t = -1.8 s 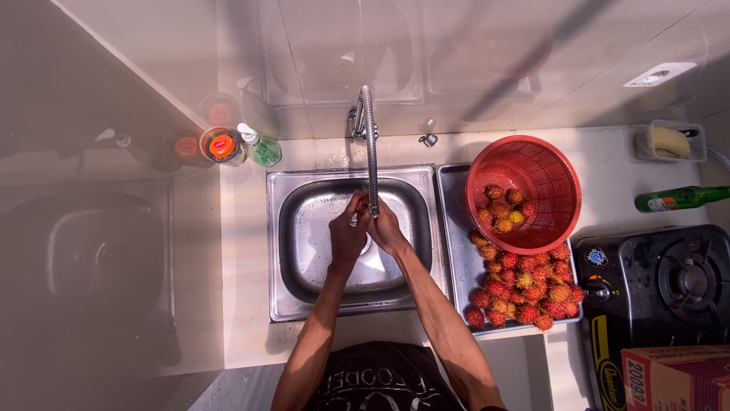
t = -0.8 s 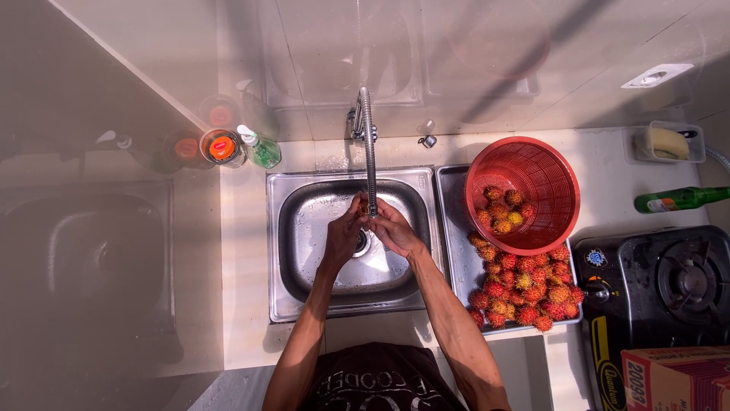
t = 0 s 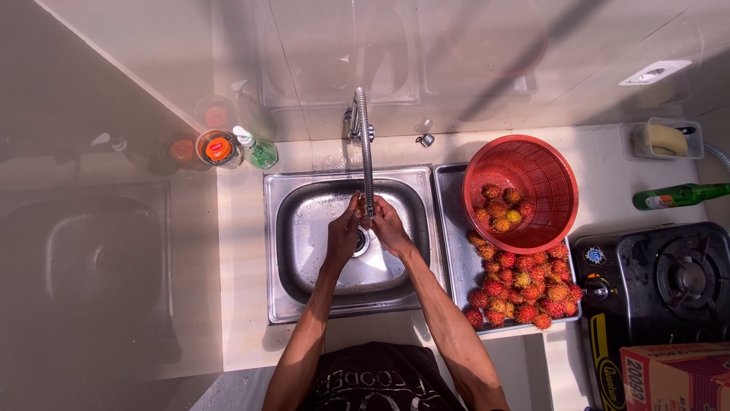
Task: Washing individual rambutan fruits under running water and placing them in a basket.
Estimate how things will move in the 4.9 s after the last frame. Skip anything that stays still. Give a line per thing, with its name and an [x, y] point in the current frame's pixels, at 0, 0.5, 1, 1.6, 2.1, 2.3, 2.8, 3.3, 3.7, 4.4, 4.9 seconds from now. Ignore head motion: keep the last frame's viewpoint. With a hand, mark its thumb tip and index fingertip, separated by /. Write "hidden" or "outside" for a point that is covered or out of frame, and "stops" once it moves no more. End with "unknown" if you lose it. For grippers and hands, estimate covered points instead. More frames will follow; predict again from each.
left hand: [357, 212]/[357, 193] [360, 213]/[360, 194] [376, 217]/[369, 197] [373, 218]/[367, 195] [362, 218]/[355, 203] [368, 219]/[359, 203] [361, 214]/[351, 194] [360, 209]/[358, 190] [363, 214]/[352, 198] [357, 196]/[363, 191] [358, 196]/[359, 187]
right hand: [366, 205]/[361, 200] [370, 200]/[363, 203] [376, 198]/[371, 204] [372, 201]/[364, 208] [362, 201]/[349, 209] [367, 205]/[355, 203] [349, 215]/[352, 227] [373, 196]/[366, 192] [352, 202]/[348, 203] [356, 214]/[355, 234] [377, 208]/[374, 220]

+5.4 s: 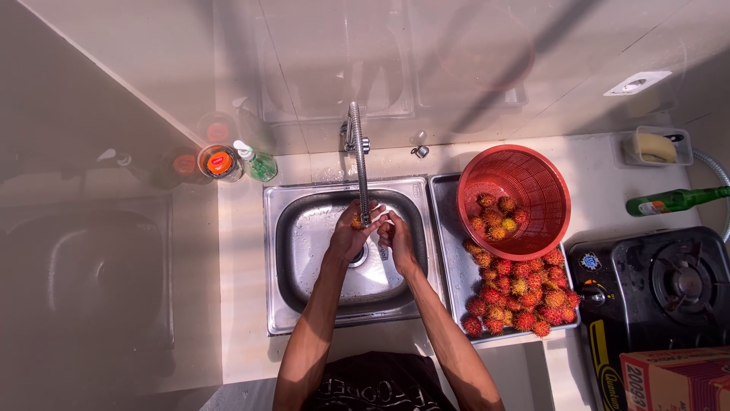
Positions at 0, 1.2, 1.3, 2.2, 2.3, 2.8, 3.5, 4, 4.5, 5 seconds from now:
left hand: [360, 207]/[365, 202] [359, 200]/[366, 206] [352, 200]/[364, 213] [355, 204]/[365, 207] [352, 205]/[365, 209] [358, 206]/[362, 205] [363, 221]/[356, 196] [353, 212]/[363, 200] [364, 230]/[354, 209] [351, 216]/[348, 215]
right hand: [390, 211]/[380, 224] [387, 213]/[374, 223] [386, 212]/[373, 223] [386, 212]/[373, 220] [388, 212]/[374, 220] [387, 211]/[374, 219] [362, 220]/[363, 204] [352, 231]/[361, 203] [378, 199]/[364, 207] [363, 208]/[351, 210]

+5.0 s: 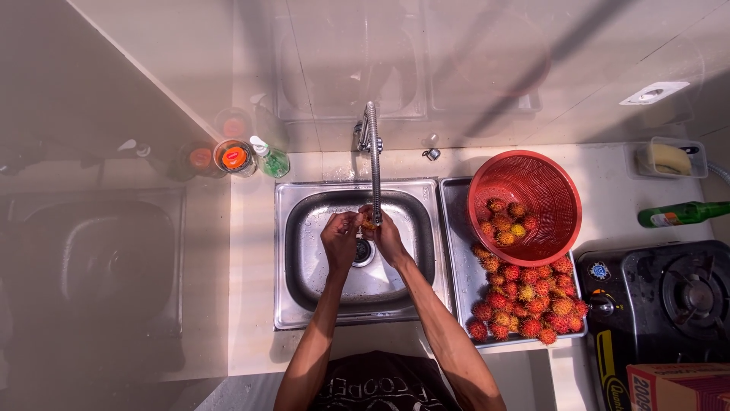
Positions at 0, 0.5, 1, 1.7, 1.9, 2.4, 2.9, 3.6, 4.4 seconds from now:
left hand: [361, 215]/[358, 214] [363, 216]/[363, 209] [369, 224]/[362, 208] [377, 231]/[363, 215] [370, 226]/[359, 214] [370, 223]/[358, 208] [366, 225]/[357, 210] [360, 222]/[354, 215] [354, 214]/[359, 207]
right hand: [373, 208]/[361, 209] [364, 211]/[361, 207] [373, 209]/[367, 208] [385, 201]/[372, 218] [371, 209]/[364, 207] [380, 206]/[366, 213] [381, 202]/[368, 209] [358, 216]/[355, 209] [368, 217]/[369, 213]

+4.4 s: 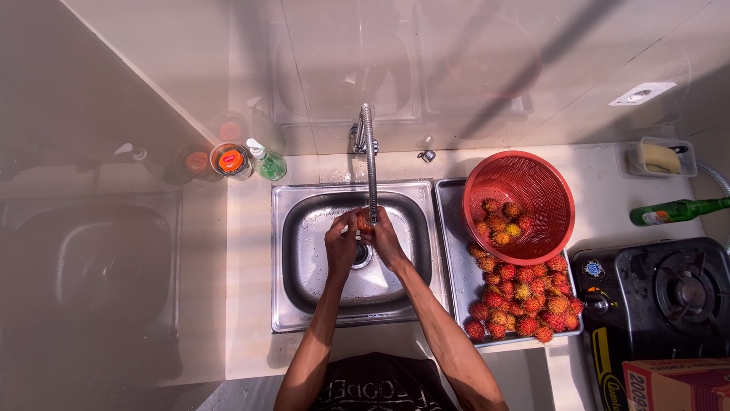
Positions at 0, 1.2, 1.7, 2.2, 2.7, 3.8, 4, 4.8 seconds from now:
red-orange rambutan: [364, 220] [369, 222] [360, 216] [371, 220] [372, 223] [377, 253] [384, 255] [486, 216]
left hand: [352, 215]/[357, 208] [360, 217]/[358, 211] [359, 219]/[361, 214] [357, 219]/[364, 213] [352, 216]/[365, 211] [392, 255]/[378, 240] [391, 260]/[377, 244] [412, 285]/[390, 267]
right hand: [366, 217]/[367, 214] [379, 210]/[362, 214] [369, 212]/[363, 206] [357, 218]/[366, 213] [378, 205]/[365, 216] [384, 263]/[385, 245] [394, 267]/[392, 248] [478, 224]/[488, 206]

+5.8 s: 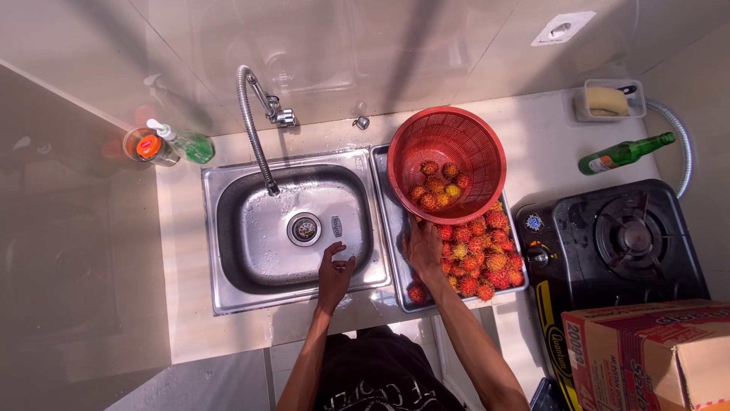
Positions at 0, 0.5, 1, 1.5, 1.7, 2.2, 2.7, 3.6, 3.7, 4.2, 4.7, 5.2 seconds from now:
red-orange rambutan: [417, 232] [352, 221] [279, 191] [268, 190] [267, 187] [276, 190] [272, 188] [284, 196] [283, 196] [273, 191] [281, 189] [286, 189]
left hand: [352, 258]/[340, 244] [322, 251]/[312, 238] [283, 243]/[274, 231] [263, 191]/[263, 175] [262, 189]/[262, 169] [269, 192]/[272, 173] [265, 190]/[276, 171] [287, 198]/[289, 181] [285, 196]/[290, 181] [277, 187]/[287, 187] [287, 182]/[292, 180] [294, 185]/[295, 179]
right hand: [404, 235]/[410, 212] [355, 218]/[352, 209] [290, 179]/[281, 180] [288, 174]/[274, 183] [278, 183]/[280, 191] [281, 188]/[279, 192] [287, 185]/[281, 199] [302, 179]/[288, 199] [301, 179]/[286, 197] [269, 198]/[271, 195] [296, 203]/[294, 186] [298, 205]/[298, 190]

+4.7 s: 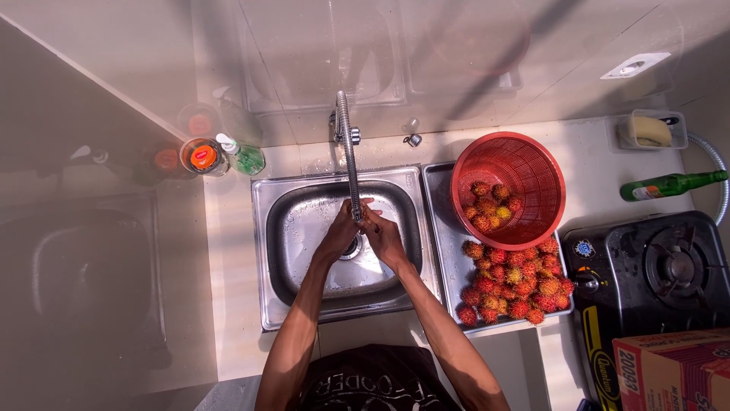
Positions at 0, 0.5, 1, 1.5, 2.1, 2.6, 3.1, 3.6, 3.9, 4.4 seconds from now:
left hand: [362, 206]/[365, 203] [358, 206]/[358, 199] [344, 204]/[349, 204] [345, 189]/[359, 199] [348, 208]/[342, 200] [353, 221]/[351, 218] [353, 220]/[347, 214] [354, 220]/[351, 213] [351, 218]/[351, 210] [350, 224]/[336, 202]
right hand: [361, 224]/[358, 207] [362, 226]/[362, 211] [350, 240]/[354, 224] [357, 232]/[360, 204] [360, 208]/[345, 203] [356, 203]/[352, 205] [357, 203]/[348, 203] [361, 210]/[354, 211] [356, 212]/[346, 212] [358, 216]/[350, 217]

